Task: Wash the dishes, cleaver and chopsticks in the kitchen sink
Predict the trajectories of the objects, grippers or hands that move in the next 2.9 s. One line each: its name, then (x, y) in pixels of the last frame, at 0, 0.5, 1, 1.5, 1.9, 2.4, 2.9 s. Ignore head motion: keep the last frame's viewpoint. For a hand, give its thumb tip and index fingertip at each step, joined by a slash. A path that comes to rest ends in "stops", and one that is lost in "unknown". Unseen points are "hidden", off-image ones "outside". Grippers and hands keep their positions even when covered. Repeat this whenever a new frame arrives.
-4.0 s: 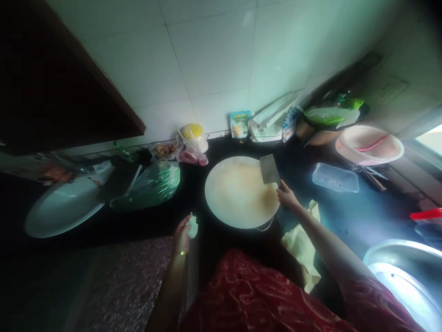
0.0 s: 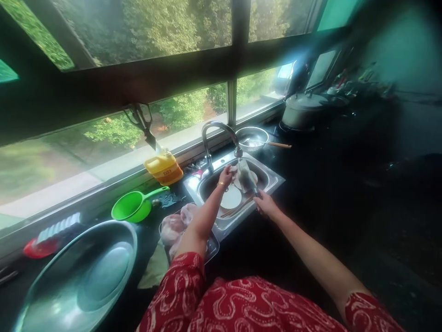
small white dishcloth: (233, 170) (238, 188) (229, 169) (238, 170) (240, 173) (246, 175) (230, 175)
left hand: (232, 174)/(231, 167) (236, 188)/(238, 182) (228, 173)/(230, 171) (238, 169)/(237, 168) (240, 176)/(242, 173) (242, 176)/(244, 173) (234, 178)/(236, 173)
right hand: (253, 200)/(251, 194) (250, 181)/(251, 180) (256, 187)/(254, 186) (254, 184)/(255, 184) (252, 185)/(252, 184) unknown

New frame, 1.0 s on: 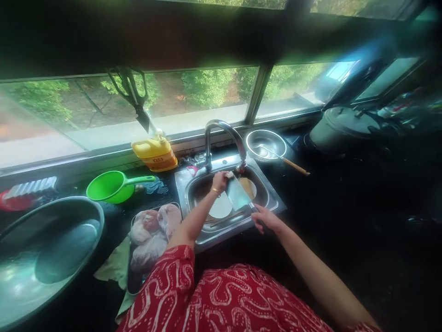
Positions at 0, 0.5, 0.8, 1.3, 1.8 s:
small white dishcloth: (229, 175) (238, 180) (239, 184) (246, 189) (226, 184)
left hand: (227, 180)/(229, 178) (239, 179)/(238, 177) (238, 188)/(242, 185) (241, 190)/(244, 186) (231, 189)/(234, 184)

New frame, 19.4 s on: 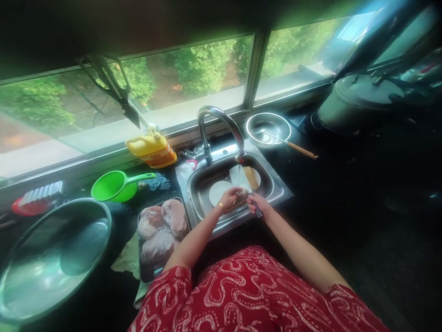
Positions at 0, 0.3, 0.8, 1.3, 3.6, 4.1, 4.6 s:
steel cleaver with black handle: (240, 180) (239, 182) (240, 185) (246, 192) (326, 194) (265, 250) (268, 249)
small white dishcloth: (241, 194) (229, 183) (216, 176) (227, 186) hidden hidden hidden
left hand: (237, 197)/(242, 192) (230, 187)/(230, 181) (216, 178)/(216, 173) (223, 192)/(226, 188) (204, 232)/(202, 226) (212, 226)/(210, 219) (215, 227)/(213, 220)
right hand: (247, 197)/(249, 196) (249, 197)/(247, 195) (265, 204)/(256, 196) (277, 199)/(264, 194) (331, 219)/(335, 212) (286, 276)/(283, 252) (293, 271)/(291, 249)

